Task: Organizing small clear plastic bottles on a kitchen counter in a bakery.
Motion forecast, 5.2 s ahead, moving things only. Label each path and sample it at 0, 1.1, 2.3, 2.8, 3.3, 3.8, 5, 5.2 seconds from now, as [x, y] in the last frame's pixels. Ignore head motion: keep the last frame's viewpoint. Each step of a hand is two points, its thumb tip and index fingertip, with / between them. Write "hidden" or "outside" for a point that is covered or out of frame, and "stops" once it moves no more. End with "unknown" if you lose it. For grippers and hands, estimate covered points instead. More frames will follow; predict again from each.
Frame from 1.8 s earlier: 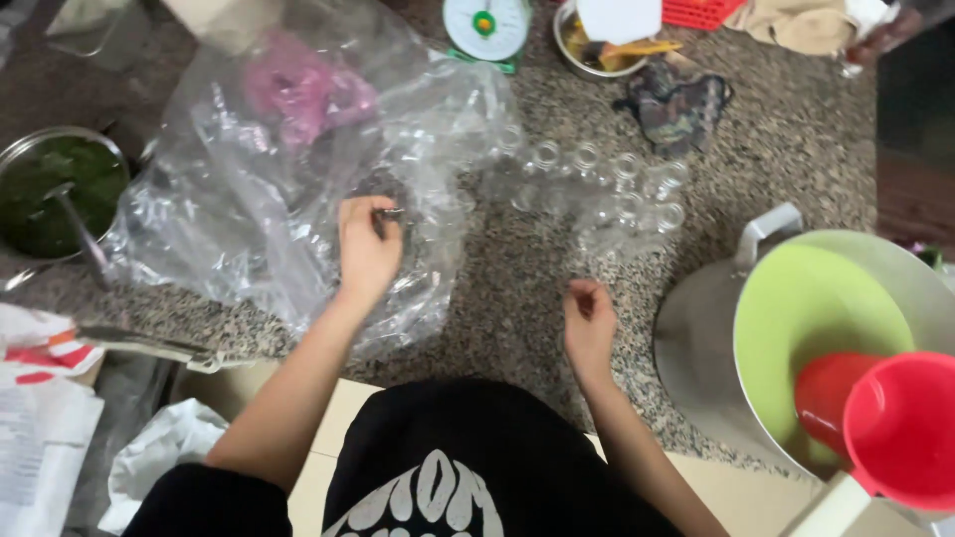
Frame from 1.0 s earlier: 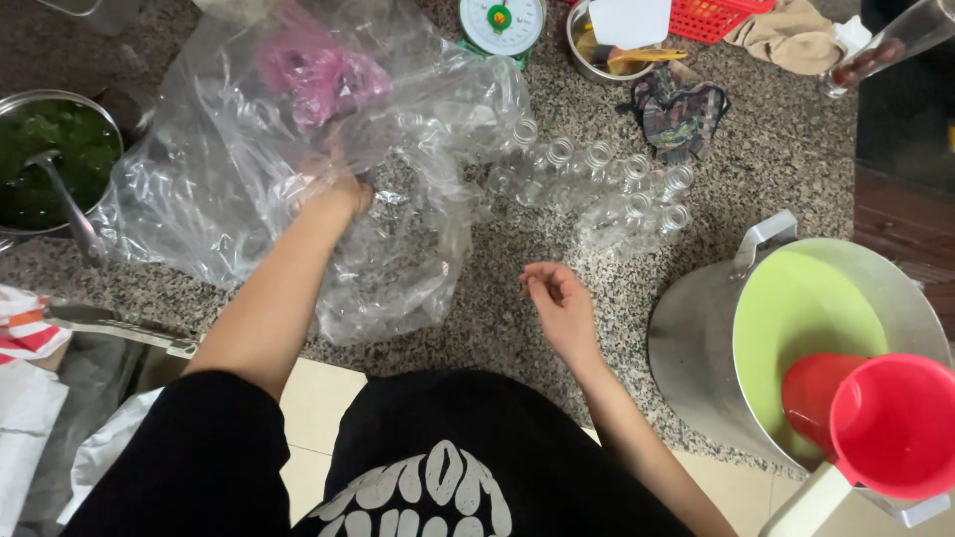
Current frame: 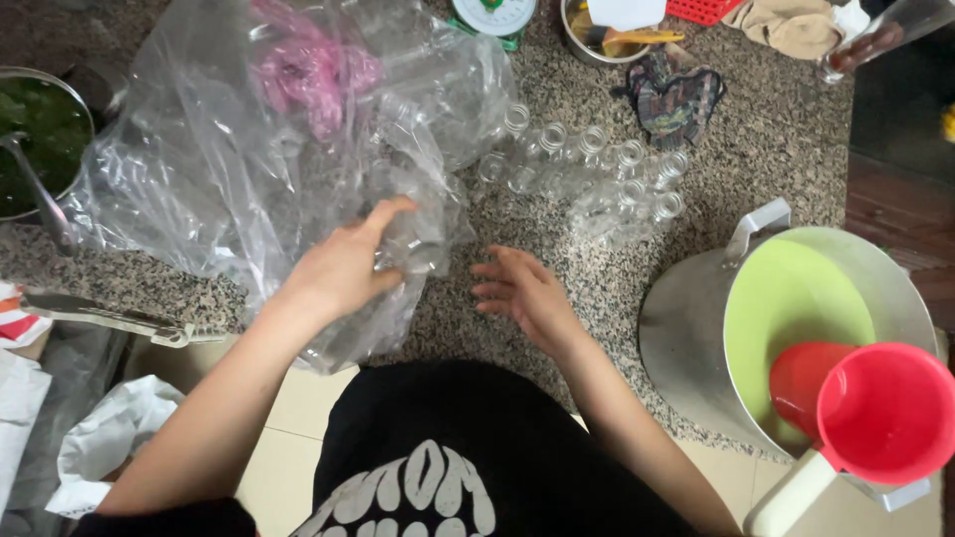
small clear plastic bottle: [400, 239] [511, 243] [522, 240] [522, 240] [522, 240] [522, 240] [531, 186] [528, 187]
small clear plastic bottle: [430, 239] [549, 267] [594, 268] [589, 247] [580, 256] [552, 271] [565, 205] [567, 203]
left hand: [395, 278]/[406, 203] [507, 262]/[518, 218] [527, 286]/[516, 270] [508, 280]/[541, 286] [497, 272]/[534, 288] [498, 301]/[493, 247] [527, 211]/[513, 192] [524, 214]/[508, 191]
right hand: [506, 256]/[489, 251] [529, 289]/[557, 249] [561, 289]/[606, 259] [552, 281]/[577, 253] [538, 286]/[564, 249] [537, 287]/[570, 259] [557, 241]/[562, 231] [554, 244]/[556, 232]

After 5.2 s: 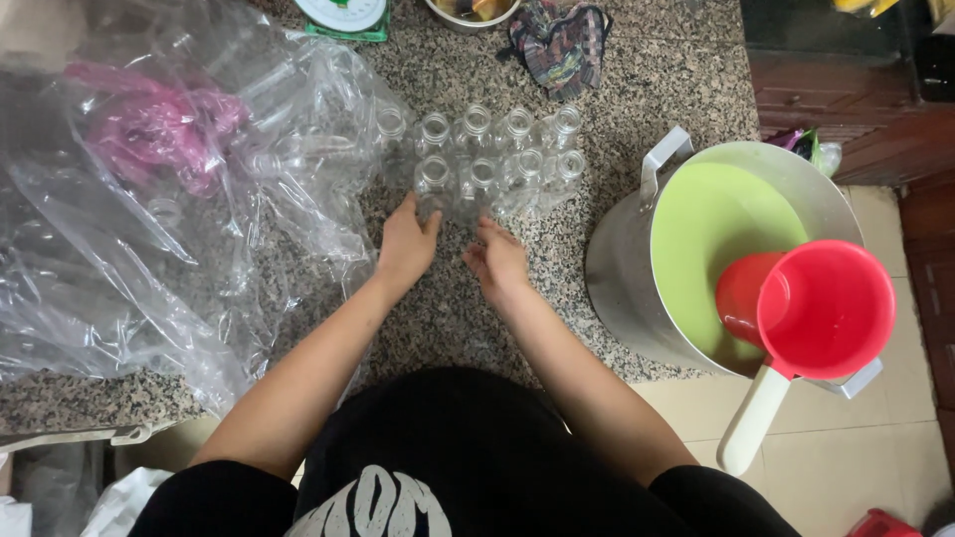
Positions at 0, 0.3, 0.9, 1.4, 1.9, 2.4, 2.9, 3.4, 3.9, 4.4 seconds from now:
large clear plastic bag: [179, 216] [179, 216] [179, 216] [198, 230] [191, 213] [207, 219] [197, 241] [187, 226] stops
crumpled pink plastic bag: [161, 131] [161, 131] [161, 131] [161, 131] [172, 123] [197, 125] [183, 168] stops
small clear plastic bottle: hidden hidden hidden hidden hidden [193, 206] [238, 274] [349, 344] [399, 242] [392, 188]
small clear plastic bottle: hidden hidden hidden hidden hidden [154, 239] [186, 294] [411, 292] [513, 283] [548, 251]
left hand: [437, 214]/[417, 194] [431, 232]/[415, 201] [265, 309]/[281, 293] [219, 253]/[149, 231] [200, 194]/[111, 202] [226, 201]/[154, 205] [270, 326]/[214, 289] [362, 397]/[354, 329] [421, 279]/[375, 226] [394, 226]/[365, 173]
right hand: [481, 231]/[482, 218] [479, 236]/[480, 220] [435, 254]/[426, 246] [436, 257]/[424, 246] [444, 262]/[434, 252] [433, 262]/[423, 253] [405, 274]/[397, 258] [391, 303]/[403, 262] [489, 306]/[522, 276] [523, 276]/[549, 251]

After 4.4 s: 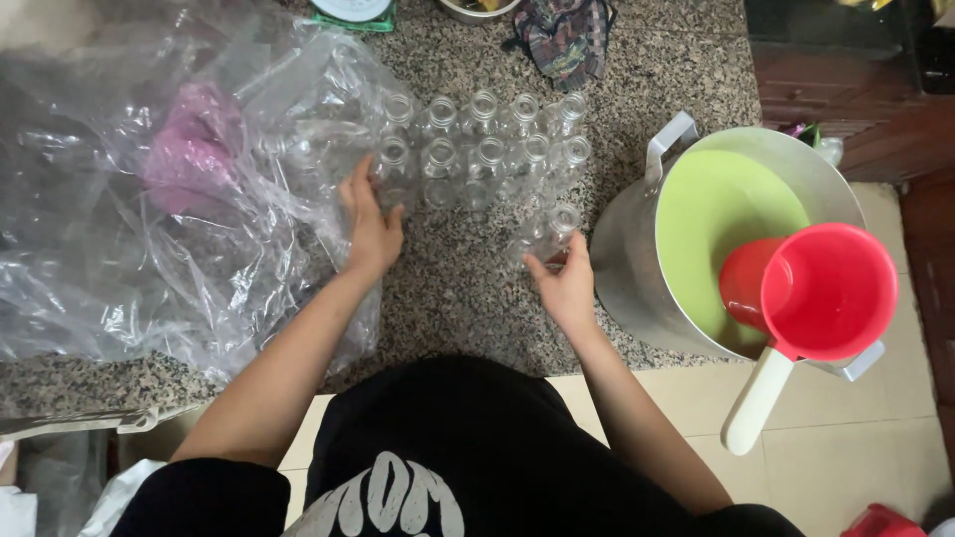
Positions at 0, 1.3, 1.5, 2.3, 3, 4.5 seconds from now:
small clear plastic bottle: [549, 234] [559, 197] [558, 198] [560, 203] [558, 198] [564, 222]
left hand: [396, 210]/[368, 156] [458, 255]/[415, 222] [420, 257]/[395, 224] [405, 273]/[409, 249] [378, 281]/[384, 261] [541, 258]/[528, 210]
right hand: [524, 259]/[550, 235] [535, 222]/[565, 204] [532, 228]/[567, 204] [572, 220]/[592, 195] [578, 202]/[602, 172] [554, 254]/[579, 219]

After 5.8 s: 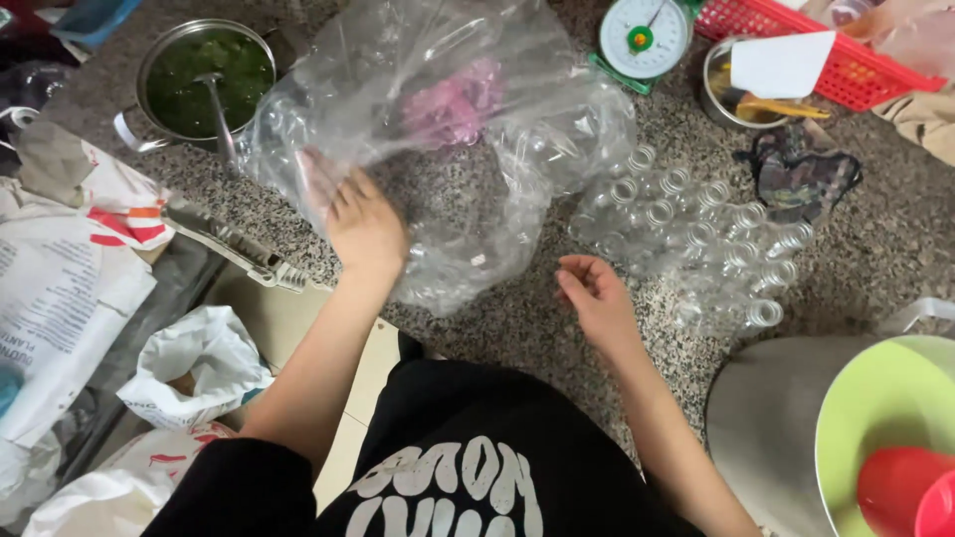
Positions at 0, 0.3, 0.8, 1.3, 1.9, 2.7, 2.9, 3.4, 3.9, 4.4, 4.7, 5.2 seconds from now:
large clear plastic bag: [433, 157] [431, 151] [433, 137] [431, 145] [422, 150] [510, 170] stops
small clear plastic bottle: hidden hidden hidden hidden hidden [553, 204] [569, 237] [695, 293] [685, 291] [679, 287] [672, 288] [676, 308]
small clear plastic bottle: hidden hidden hidden hidden hidden [503, 255] [503, 255] [553, 293] [570, 287] [603, 295] [603, 278] [621, 226]
left hand: [377, 204]/[353, 172] [403, 239]/[421, 202] [370, 189]/[349, 143] [333, 188]/[377, 147] [387, 185]/[405, 165] [493, 226]/[511, 147] [501, 247]/[518, 184] [527, 285]/[525, 268] [549, 296]/[544, 246] [606, 309]/[616, 243] [597, 301]/[613, 241] [595, 295]/[629, 285]
right hand: [563, 275]/[562, 265] [565, 275]/[563, 264] [562, 284]/[560, 273] [547, 294]/[546, 282] [543, 303]/[544, 286] [590, 276]/[623, 234] [635, 291]/[656, 250] [750, 321]/[777, 291] [747, 318]/[771, 291] [687, 332]/[778, 277] [695, 334]/[774, 282] [732, 362]/[784, 295]

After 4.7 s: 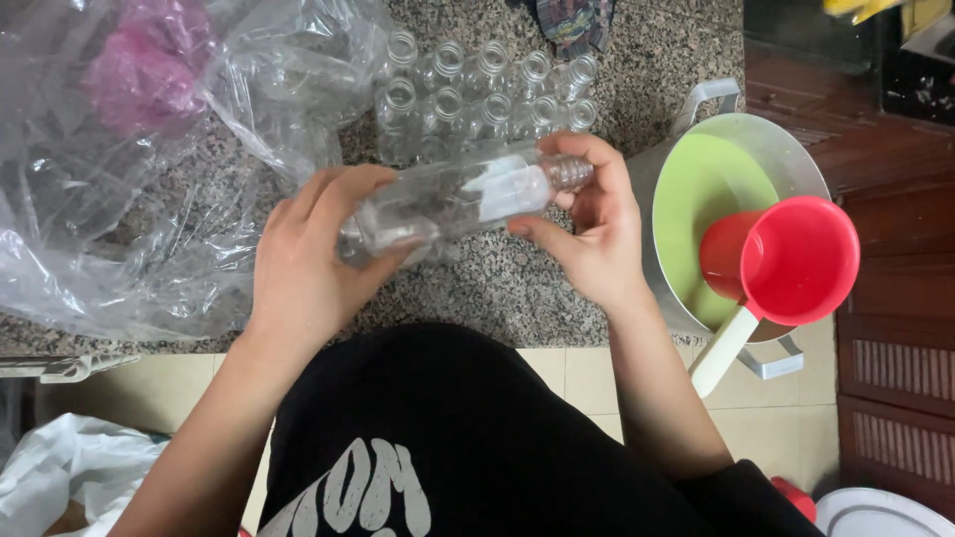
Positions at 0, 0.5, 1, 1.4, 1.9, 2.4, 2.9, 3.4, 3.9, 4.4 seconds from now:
small clear plastic bottle: [472, 195] [482, 217] [511, 198] [538, 176] [524, 174] [521, 170] hidden hidden hidden hidden
small clear plastic bottle: [380, 231] [366, 165] [360, 204] [367, 208] [386, 203] [402, 215] [459, 215] [486, 174] [488, 172] [499, 173]
small clear plastic bottle: [407, 245] [407, 245] [407, 245] [407, 245] [407, 245] [407, 245] [407, 245] [412, 245] [414, 211] [445, 172]
left hand: [406, 246]/[382, 177] [398, 242]/[419, 220] [379, 215]/[366, 176] [343, 197]/[322, 175] [323, 212]/[363, 217] [387, 254]/[403, 229] [441, 272]/[408, 187] [394, 260]/[415, 218] [407, 236]/[393, 184] [430, 202]/[417, 151]
right hand: [518, 227]/[561, 144] [556, 241]/[573, 155] [579, 245]/[613, 173] [548, 194]/[572, 146] [521, 191]/[536, 148] [526, 181]/[541, 130] [508, 193]/[509, 164] [493, 161]/[502, 137] [484, 175]/[492, 143] [519, 181]/[522, 156]

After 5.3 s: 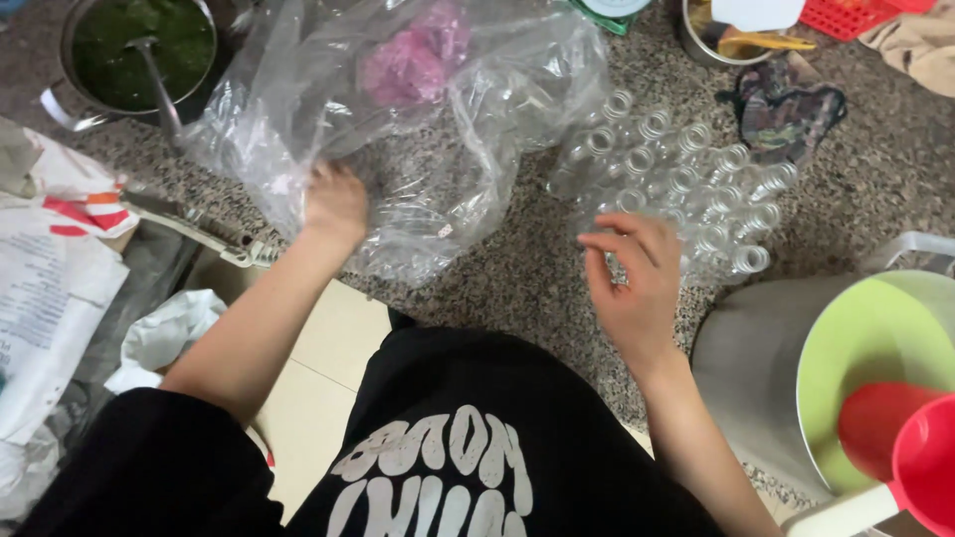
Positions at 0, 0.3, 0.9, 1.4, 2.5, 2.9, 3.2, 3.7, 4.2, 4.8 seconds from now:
large clear plastic bag: [388, 127] [395, 123] [395, 119] [385, 105] [375, 125] stops
small clear plastic bottle: hidden hidden hidden [403, 142] [517, 166] [510, 183] [512, 187] [515, 186] [567, 178] [573, 196]
left hand: [353, 193]/[338, 165] [319, 187]/[310, 160] [316, 193]/[339, 152] [414, 171]/[395, 106] [463, 150]/[488, 161] [475, 166]/[494, 181] [470, 162]/[498, 176] [480, 167]/[494, 183] [470, 181]/[494, 208] [390, 172]/[394, 162]
right hand: [592, 245]/[590, 239] [571, 256]/[566, 249] [558, 261]/[553, 253] [549, 250]/[546, 235] [578, 233]/[612, 209] [572, 232]/[532, 230] [575, 227]/[539, 219] [586, 228]/[541, 230] [619, 201]/[628, 191] [571, 186]/[581, 182]

